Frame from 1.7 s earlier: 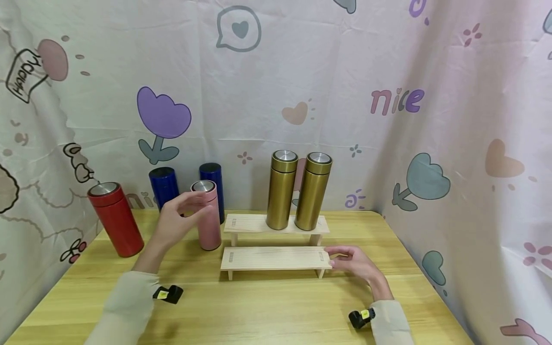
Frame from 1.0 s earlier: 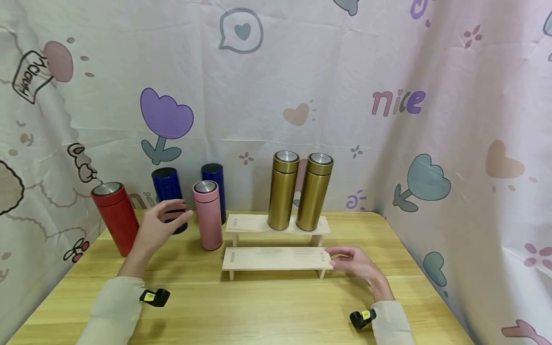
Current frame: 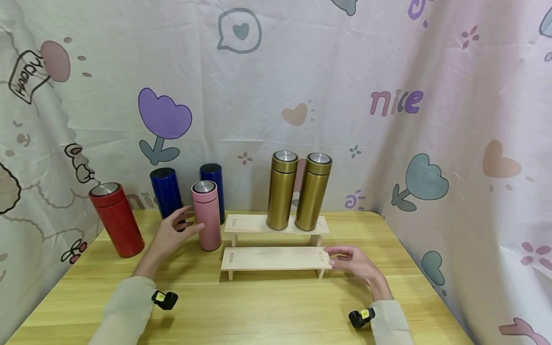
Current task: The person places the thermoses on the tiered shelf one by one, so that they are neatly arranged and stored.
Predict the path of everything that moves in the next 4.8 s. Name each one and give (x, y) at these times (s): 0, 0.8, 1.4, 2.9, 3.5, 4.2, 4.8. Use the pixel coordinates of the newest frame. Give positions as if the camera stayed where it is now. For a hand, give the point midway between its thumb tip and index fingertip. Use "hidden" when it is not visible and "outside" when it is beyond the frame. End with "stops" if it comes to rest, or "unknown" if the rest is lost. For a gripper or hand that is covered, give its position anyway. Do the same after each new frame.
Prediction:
left hand: (188, 215) (192, 217) (195, 217) stops

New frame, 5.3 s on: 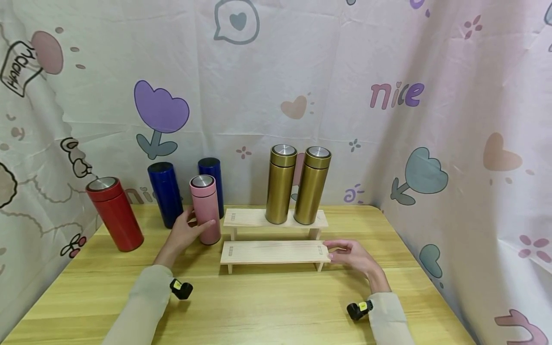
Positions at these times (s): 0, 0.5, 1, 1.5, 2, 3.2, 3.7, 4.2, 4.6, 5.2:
pink thermos: (206, 209) (206, 210) (206, 209) (207, 209) (204, 208) (201, 198) (201, 193) (202, 188) (204, 185) (207, 183)
left hand: (198, 212) (199, 212) (198, 212) (199, 212) (197, 210) (195, 202) (195, 196) (195, 191) (196, 189) (201, 188)

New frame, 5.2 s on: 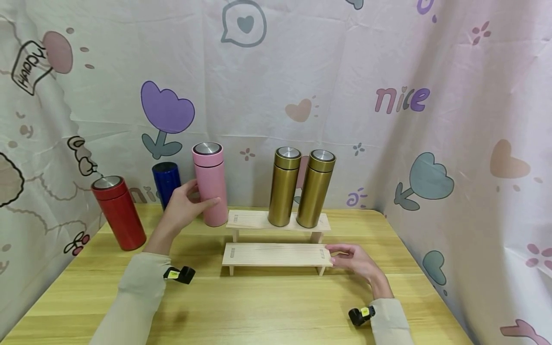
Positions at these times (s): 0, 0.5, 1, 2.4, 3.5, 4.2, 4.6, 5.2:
pink thermos: (211, 184) (216, 182) (222, 183) (238, 183) (249, 186) stops
left hand: (205, 189) (211, 187) (216, 187) (232, 187) (244, 190) stops

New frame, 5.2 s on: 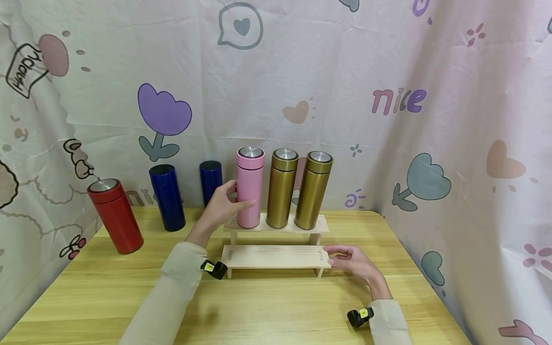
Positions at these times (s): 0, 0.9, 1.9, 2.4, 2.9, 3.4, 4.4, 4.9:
left hand: (244, 191) (244, 191) (243, 191) (240, 191) (226, 194) (193, 207) (119, 218) (100, 223)

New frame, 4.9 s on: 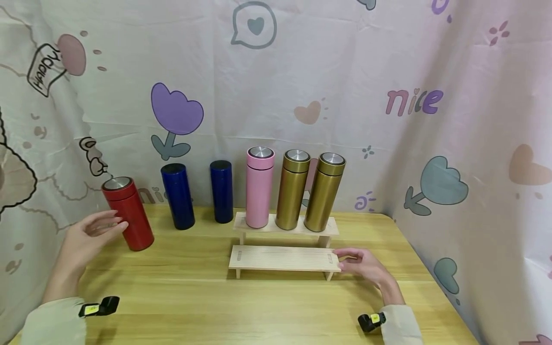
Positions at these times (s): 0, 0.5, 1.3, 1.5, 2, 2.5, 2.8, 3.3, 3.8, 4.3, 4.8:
red thermos: (129, 214) (129, 214) (129, 214) (130, 213) (129, 213) (125, 212) (126, 212) (133, 209) (140, 206) (150, 204) (159, 204)
left hand: (113, 221) (107, 221) (113, 221) (116, 223) (122, 221) (115, 224) (118, 223) (125, 221) (130, 219) (140, 215) (149, 215)

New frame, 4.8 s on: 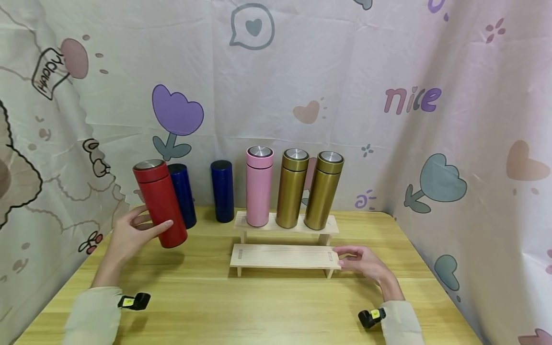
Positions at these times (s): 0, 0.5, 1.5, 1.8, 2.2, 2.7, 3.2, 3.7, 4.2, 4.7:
red thermos: (160, 203) (165, 204) (173, 206) (181, 207) (191, 210) (203, 210) (217, 213) (227, 215) (233, 216) (241, 218)
left hand: (151, 215) (156, 215) (163, 216) (171, 218) (180, 220) (192, 221) (207, 223) (218, 226) (224, 226) (233, 228)

